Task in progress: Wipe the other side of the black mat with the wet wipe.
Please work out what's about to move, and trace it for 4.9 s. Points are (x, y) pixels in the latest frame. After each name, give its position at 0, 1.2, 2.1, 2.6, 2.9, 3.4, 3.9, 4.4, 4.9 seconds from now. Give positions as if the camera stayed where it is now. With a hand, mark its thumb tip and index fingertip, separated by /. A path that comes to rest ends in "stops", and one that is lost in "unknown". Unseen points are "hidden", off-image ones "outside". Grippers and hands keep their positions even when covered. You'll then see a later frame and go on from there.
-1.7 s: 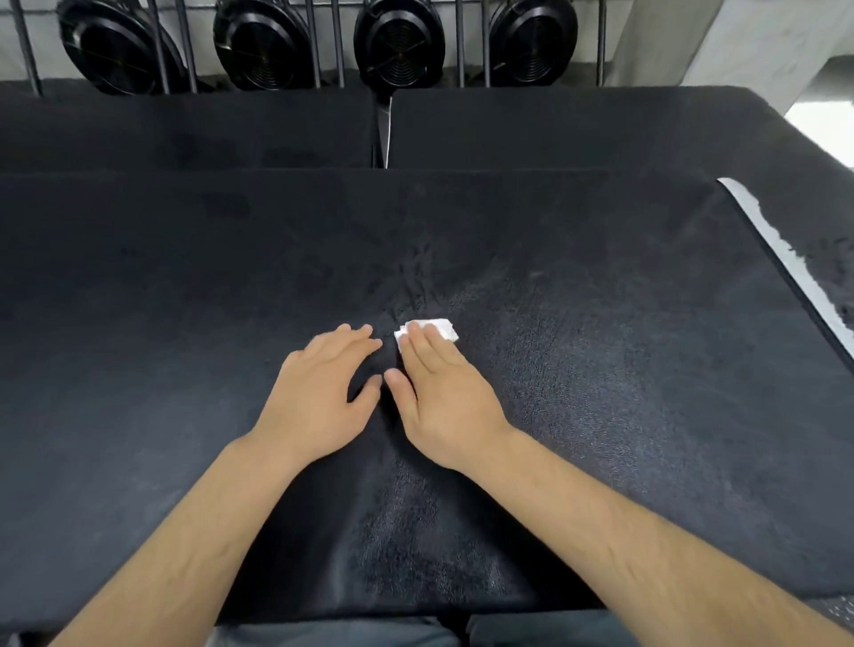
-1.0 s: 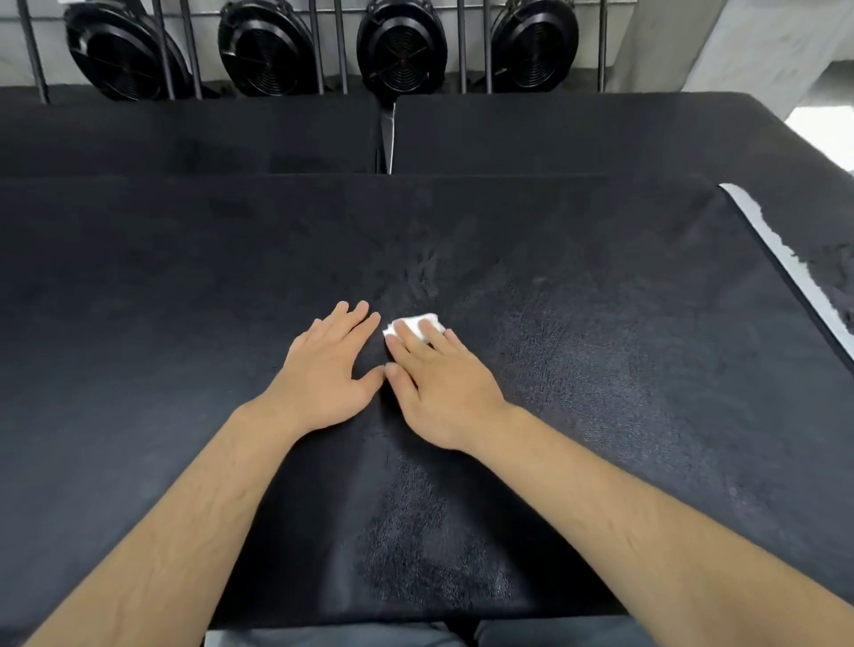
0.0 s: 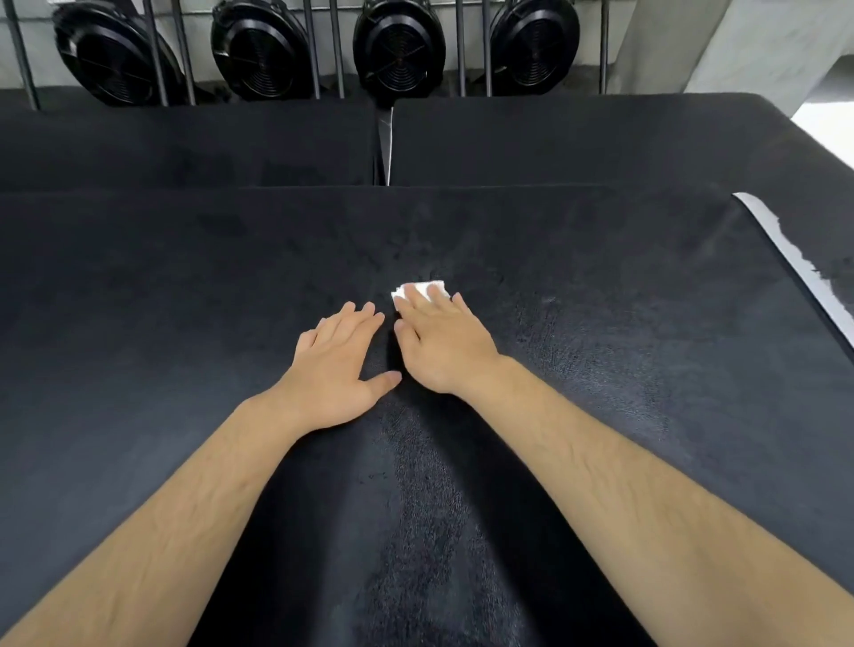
folded white wet wipe: (420, 291) (420, 263) (429, 233) (404, 243) (415, 227) (421, 206) (425, 208) (422, 197) (421, 189)
left hand: (400, 368)/(379, 306) (398, 345)/(376, 283) (392, 296)/(370, 255) (394, 294)/(375, 254) (392, 274)/(366, 240) (380, 258)/(369, 238) (379, 255)/(369, 226) (381, 246)/(371, 218) (382, 247)/(372, 216)
right hand: (403, 319)/(399, 292) (407, 280)/(400, 261) (423, 251)/(412, 243) (388, 267)/(384, 258) (397, 251)/(395, 231) (409, 219)/(405, 208) (401, 230)/(405, 210) (405, 210)/(403, 204) (404, 204)/(406, 197)

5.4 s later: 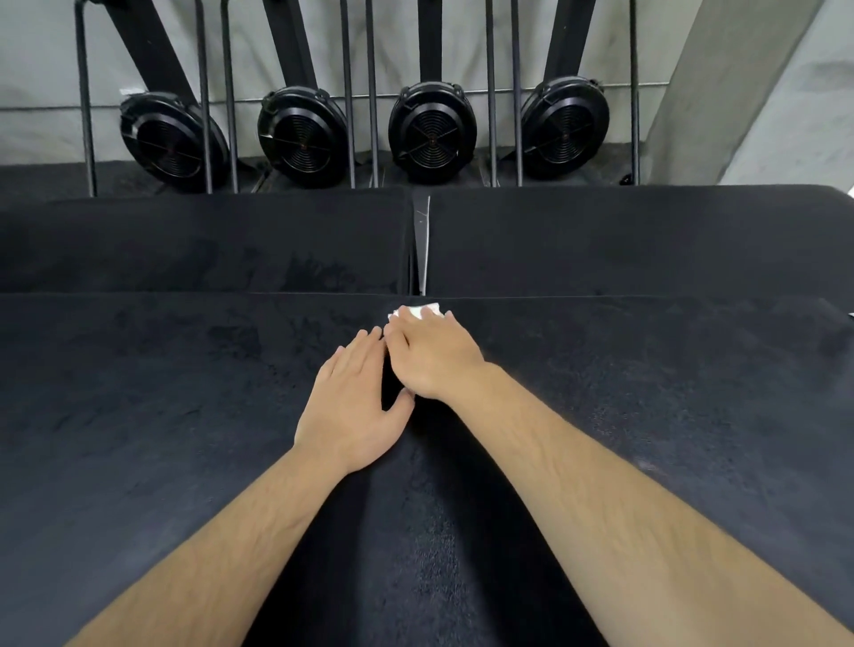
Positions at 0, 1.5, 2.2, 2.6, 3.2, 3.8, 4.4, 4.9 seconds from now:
folded white wet wipe: (416, 312) (406, 376) (414, 390) (413, 400) (422, 445) (423, 485) (388, 565) (420, 561)
left hand: (409, 382)/(390, 330) (375, 419)/(369, 401) (361, 451)/(358, 407) (354, 453)/(356, 411) (352, 524)/(352, 483) (347, 527)/(353, 473) (335, 572)/(340, 503) (336, 576)/(341, 504)
right hand: (399, 327)/(395, 327) (392, 394)/(382, 397) (405, 411)/(394, 388) (395, 426)/(386, 408) (419, 468)/(398, 449) (417, 523)/(403, 492) (388, 608)/(380, 561) (397, 609)/(406, 557)

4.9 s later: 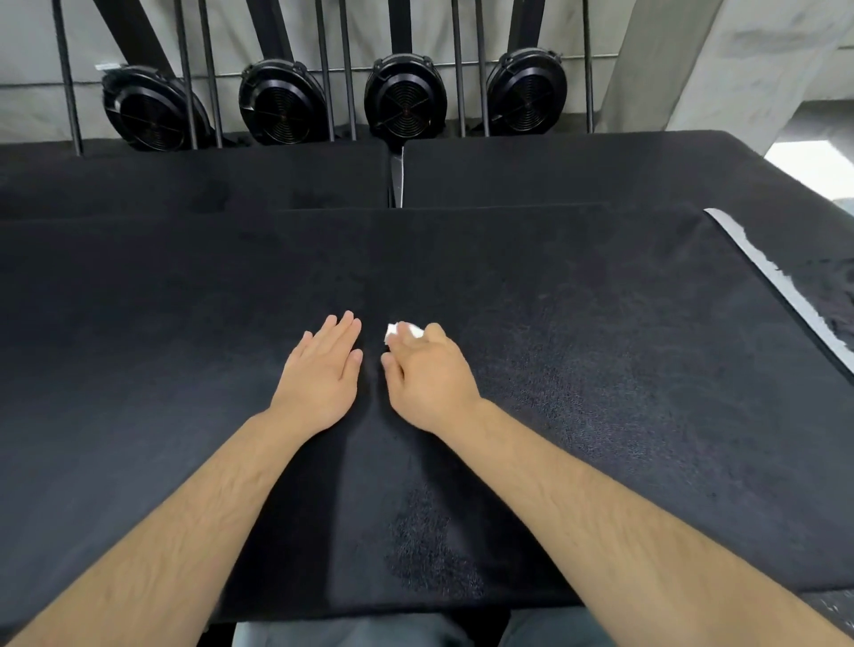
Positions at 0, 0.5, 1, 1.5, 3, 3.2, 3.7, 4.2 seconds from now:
folded white wet wipe: (403, 332) (365, 392) (381, 357) (392, 388) (363, 515) (386, 468) (357, 490) (344, 565)
left hand: (352, 349)/(351, 316) (348, 402)/(352, 364) (347, 400)/(352, 363) (347, 419)/(348, 378) (339, 488)/(342, 439) (339, 485)/(342, 438) (331, 520)/(340, 479) (316, 571)/(323, 510)
right hand: (390, 351)/(394, 338) (393, 411)/(377, 420) (400, 367)/(391, 377) (413, 398)/(393, 401) (393, 516)/(377, 537) (412, 471)/(402, 490) (374, 488)/(359, 492) (363, 557)/(355, 577)

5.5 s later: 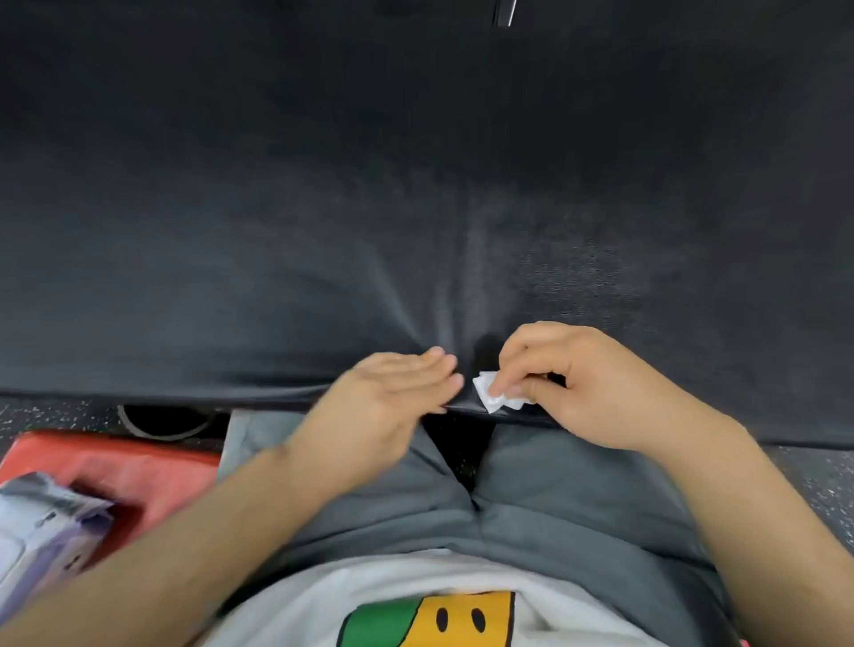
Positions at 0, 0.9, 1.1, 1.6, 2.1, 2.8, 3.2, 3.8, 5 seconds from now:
folded white wet wipe: (496, 391) (490, 355) (475, 353) (473, 346) (513, 279) (488, 259) (489, 249) (489, 215) (481, 159)
left hand: (418, 395)/(452, 382) (483, 397)/(467, 354) (497, 372)/(479, 340) (493, 364)/(482, 313) (481, 347)/(468, 299) (462, 327)/(441, 265) (461, 327)/(442, 265) (461, 267)/(441, 215) (460, 227)/(438, 176)
right hand: (509, 388)/(493, 399) (504, 357)/(482, 358) (491, 356)/(471, 359) (498, 368)/(471, 371) (536, 289)/(515, 291) (507, 266)/(487, 265) (506, 261)/(486, 255) (510, 223)/(485, 224) (499, 162)/(479, 166)

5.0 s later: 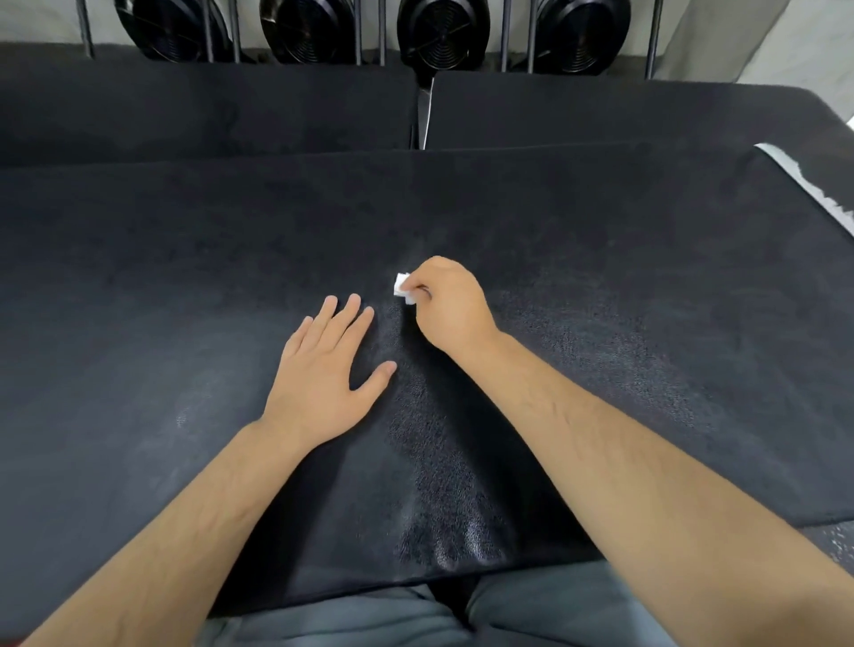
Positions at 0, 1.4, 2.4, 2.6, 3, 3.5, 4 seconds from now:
folded white wet wipe: (404, 287) (388, 256) (398, 219) (369, 229) (373, 207) (388, 197) (399, 168)
left hand: (389, 361)/(364, 308) (383, 325)/(368, 269) (378, 293)/(366, 230) (381, 291)/(371, 238) (380, 252)/(360, 203) (379, 251)/(361, 202) (375, 221)/(362, 192)
right hand: (421, 289)/(403, 292) (408, 262)/(390, 267) (413, 225)/(400, 228) (388, 232)/(372, 234) (390, 212)/(375, 209) (406, 196)/(389, 199) (417, 170)/(401, 168)

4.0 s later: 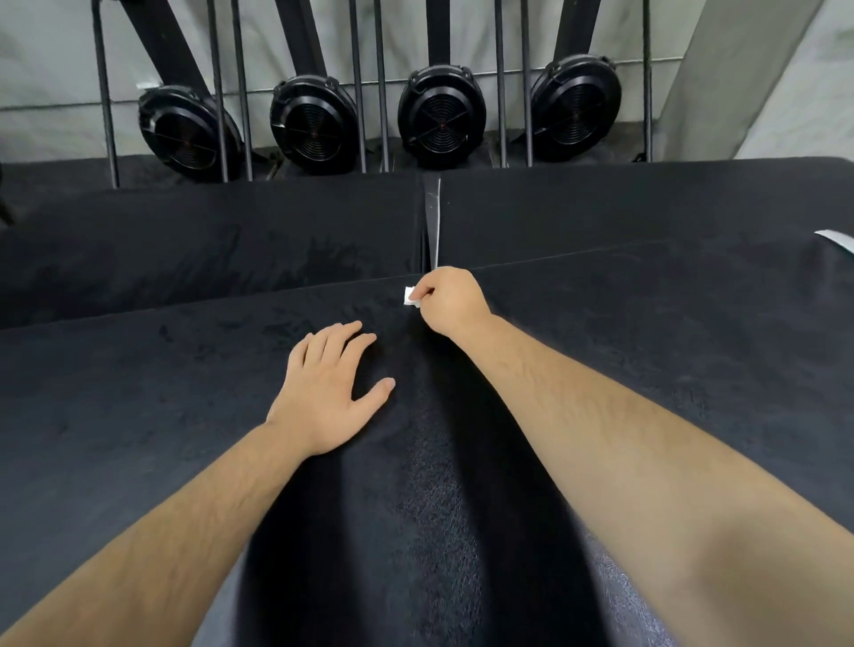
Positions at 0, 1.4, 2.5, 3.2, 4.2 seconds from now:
folded white wet wipe: (412, 296) (358, 302) (358, 325) (363, 379) (390, 380)
left hand: (388, 377)/(372, 334) (368, 363)/(356, 334) (345, 371)/(345, 358) (345, 429)/(347, 398) (350, 430)/(348, 398)
right hand: (432, 298)/(414, 296) (376, 298)/(360, 304) (376, 325)/(356, 331) (382, 377)/(363, 379) (410, 376)/(390, 382)

